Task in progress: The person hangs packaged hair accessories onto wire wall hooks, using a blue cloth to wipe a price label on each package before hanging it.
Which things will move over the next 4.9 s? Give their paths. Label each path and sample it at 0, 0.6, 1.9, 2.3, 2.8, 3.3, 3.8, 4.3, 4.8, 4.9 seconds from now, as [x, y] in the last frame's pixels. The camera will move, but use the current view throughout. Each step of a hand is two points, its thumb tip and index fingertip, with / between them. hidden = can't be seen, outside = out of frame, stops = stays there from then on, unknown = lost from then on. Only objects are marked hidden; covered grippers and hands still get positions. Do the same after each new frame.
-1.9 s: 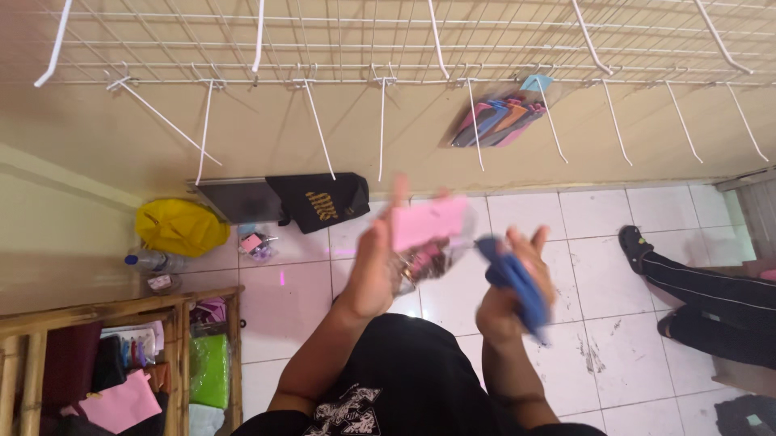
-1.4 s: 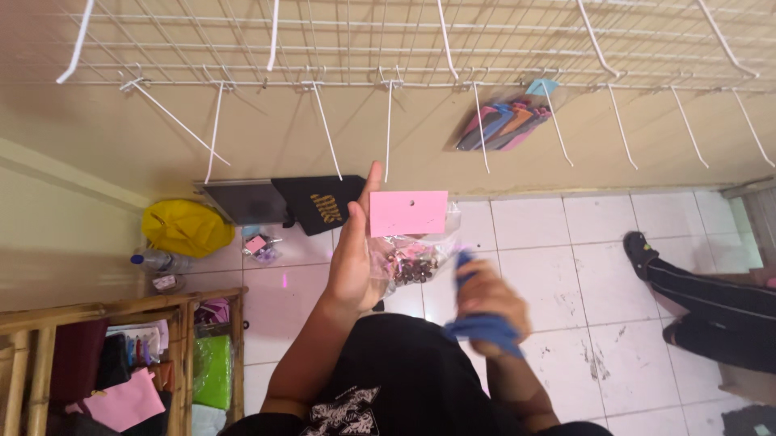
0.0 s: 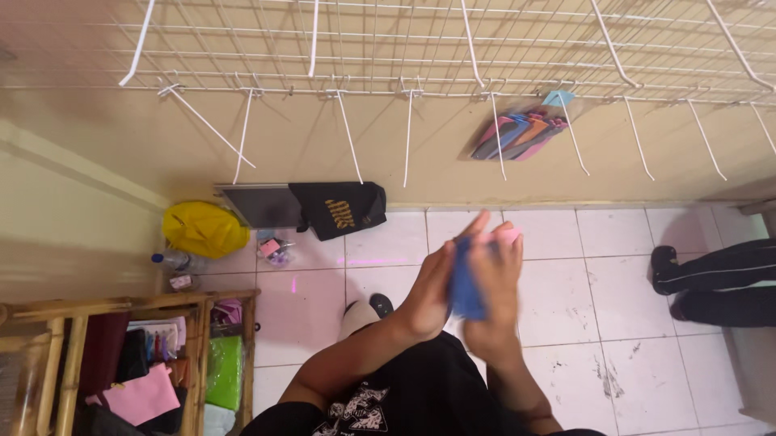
clear hair clip packet with pink header: [498, 248] [447, 252] [525, 280] [511, 278] [444, 278] [401, 279] [405, 296] [398, 264] [393, 284] [398, 289]
folded blue cloth: [467, 279] [414, 298] [522, 302] [458, 328] [460, 313] [371, 313] [436, 301] [456, 347] [418, 361] [445, 342]
left hand: [439, 241]/[478, 211] [356, 247]/[427, 199] [532, 328]/[522, 241] [490, 279]/[508, 219] [439, 284]/[463, 255] [365, 266]/[408, 257] [390, 263]/[431, 266] [364, 240]/[405, 223] [368, 247]/[410, 236] [379, 256]/[417, 249]
right hand: [493, 285]/[491, 251] [422, 294]/[416, 258] [510, 307]/[535, 265] [450, 321]/[457, 301] [471, 330]/[470, 277] [361, 322]/[365, 292] [425, 316]/[439, 287] [451, 360]/[443, 331] [422, 352]/[410, 341] [447, 344]/[432, 327]

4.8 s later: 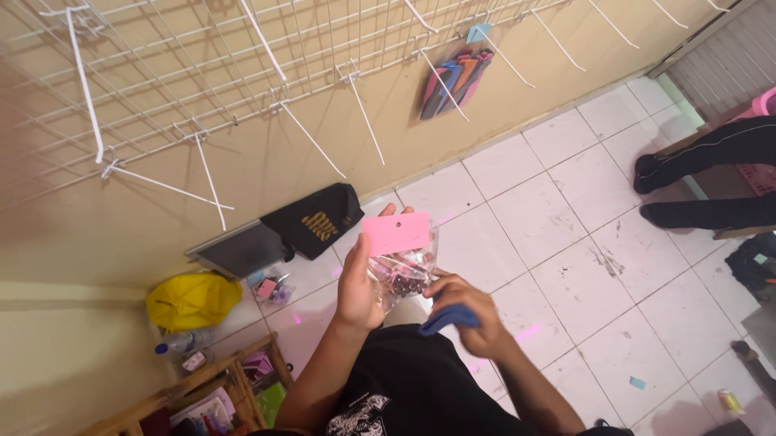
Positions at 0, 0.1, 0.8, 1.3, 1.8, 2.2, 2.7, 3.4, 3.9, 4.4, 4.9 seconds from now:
clear hair clip packet with pink header: [399, 258] [406, 261] [375, 277] [337, 279] [381, 282] [385, 228] [396, 216] [400, 214] [405, 207] [432, 203] [459, 220]
folded blue cloth: [450, 317] [467, 290] [461, 306] [384, 350] [425, 263] [415, 287] [491, 250] [493, 220] [468, 259] [448, 249] [477, 209]
left hand: [362, 233]/[396, 209] [376, 237]/[407, 218] [332, 253]/[366, 222] [290, 263]/[316, 231] [349, 260]/[383, 241] [342, 204]/[374, 178] [350, 202]/[375, 173] [361, 206]/[378, 174] [364, 195]/[387, 167] [396, 191]/[422, 166] [432, 196]/[454, 178]
right hand: [450, 308]/[436, 303] [470, 292]/[450, 282] [449, 304]/[433, 301] [385, 355]/[365, 350] [426, 261]/[416, 235] [414, 299]/[400, 282] [472, 250]/[471, 240] [489, 223]/[472, 213] [467, 256]/[452, 254] [448, 251]/[432, 236] [493, 220]/[482, 192]

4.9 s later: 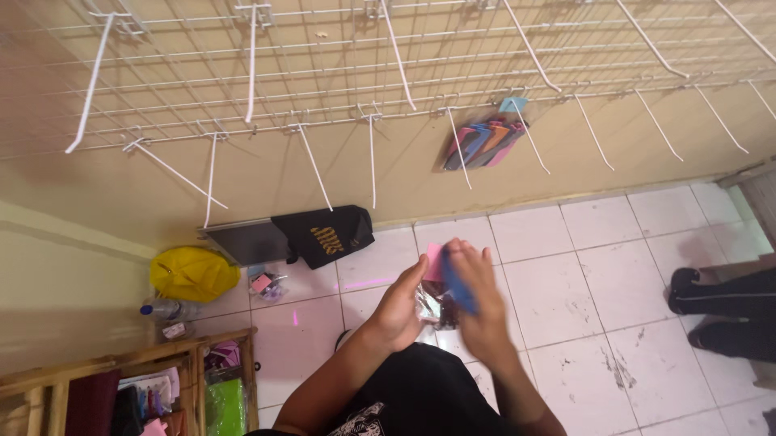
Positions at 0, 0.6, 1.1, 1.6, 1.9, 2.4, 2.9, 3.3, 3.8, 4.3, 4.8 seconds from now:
clear hair clip packet with pink header: [438, 286] [443, 284] [430, 268] [427, 275] [431, 273] [419, 269] [422, 292] [430, 291] [429, 258] [412, 247] [428, 270]
folded blue cloth: [456, 281] [493, 290] [422, 292] [425, 279] [425, 281] [415, 287] [431, 268] [439, 265] [415, 295] [423, 314] [469, 308]
left hand: [415, 256]/[445, 242] [418, 255]/[447, 234] [377, 259]/[425, 230] [379, 260]/[423, 229] [389, 264]/[424, 229] [381, 267]/[409, 231] [398, 270]/[428, 227] [393, 265]/[431, 229] [383, 252]/[418, 216] [364, 232]/[383, 197] [373, 257]/[406, 217]
right hand: [470, 296]/[465, 265] [496, 296]/[492, 271] [428, 307]/[417, 264] [433, 302]/[408, 263] [426, 302]/[410, 264] [418, 298]/[403, 262] [425, 294]/[419, 250] [435, 286]/[430, 245] [421, 305]/[404, 267] [425, 323]/[407, 307] [491, 278]/[461, 276]

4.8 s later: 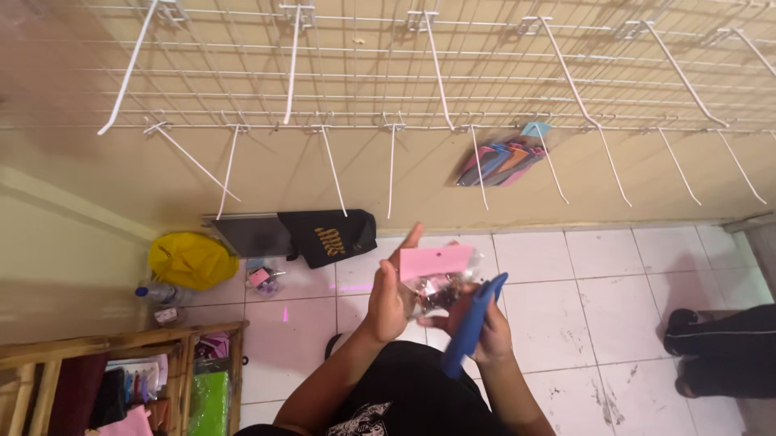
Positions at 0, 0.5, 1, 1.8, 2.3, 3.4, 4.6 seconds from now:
clear hair clip packet with pink header: [435, 279] [416, 253] [412, 262] [402, 243] [423, 249] [382, 266] [382, 270]
folded blue cloth: [472, 322] [413, 322] [452, 304] [487, 248] [410, 277] [464, 279] [441, 323]
left hand: [383, 260]/[419, 223] [388, 261]/[417, 249] [387, 265]/[402, 279] [372, 252]/[414, 242] [389, 271]/[420, 251] [356, 289]/[382, 246] [336, 259]/[382, 242]
right hand: [496, 294]/[467, 288] [428, 317]/[410, 296] [467, 292]/[441, 271] [497, 253]/[494, 222] [414, 292]/[407, 254] [465, 276]/[456, 270] [462, 304]/[431, 281]

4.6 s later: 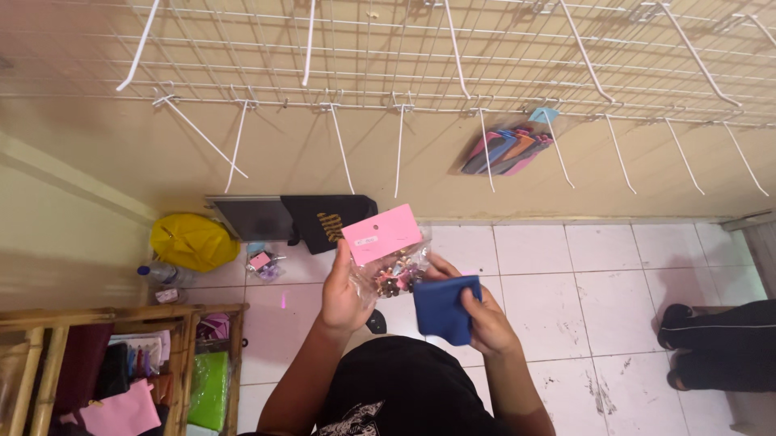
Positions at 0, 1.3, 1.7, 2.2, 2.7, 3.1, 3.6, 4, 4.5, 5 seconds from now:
clear hair clip packet with pink header: [388, 253] [342, 235] [418, 269] [471, 232] [450, 258] [417, 255] [421, 239] [448, 254] [416, 244] [405, 235]
folded blue cloth: [445, 308] [447, 283] [451, 288] [503, 262] [494, 272] [465, 271] [416, 313] [512, 262] [480, 296] [417, 327]
left hand: [342, 240]/[389, 224] [283, 237]/[325, 194] [391, 255]/[417, 221] [391, 274]/[399, 258] [405, 280]/[429, 266] [384, 244]/[412, 237] [377, 248]/[410, 213] [423, 265]/[449, 240] [379, 233]/[411, 214] [356, 231]/[391, 203]
right hand: [467, 290]/[436, 266] [472, 267]/[430, 258] [469, 282]/[438, 268] [535, 245]/[499, 220] [521, 251]/[483, 236] [486, 254]/[453, 238] [411, 322]/[403, 302] [512, 269]/[512, 244] [486, 292]/[471, 276] [415, 335]/[400, 317]

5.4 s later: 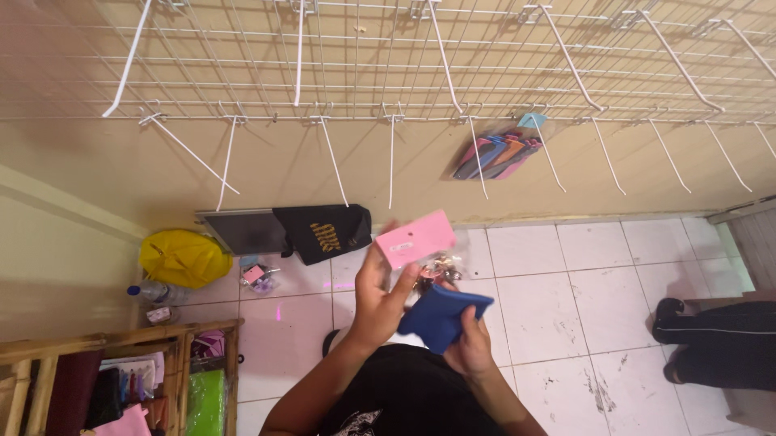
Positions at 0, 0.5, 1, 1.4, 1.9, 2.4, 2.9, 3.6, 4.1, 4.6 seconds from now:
clear hair clip packet with pink header: [423, 253] [385, 272] [454, 278] [388, 265] [402, 251] [385, 252] [420, 240] [356, 70] outside outside
folded blue cloth: [441, 316] [416, 332] [440, 305] [442, 337] [438, 305] [470, 268] [471, 265] [411, 144] outside outside
left hand: [407, 266]/[393, 230] [359, 269]/[381, 248] [411, 280]/[451, 264] [342, 266]/[386, 233] [361, 258]/[375, 217] [350, 243]/[380, 221] [390, 228]/[433, 198] [333, 56]/[326, 40] unknown
right hand: [471, 307]/[440, 283] [430, 333]/[413, 311] [441, 318]/[438, 283] [462, 333]/[432, 316] [443, 317]/[429, 287] [463, 282]/[450, 250] [478, 258]/[455, 239] [425, 124]/[403, 47] outside outside

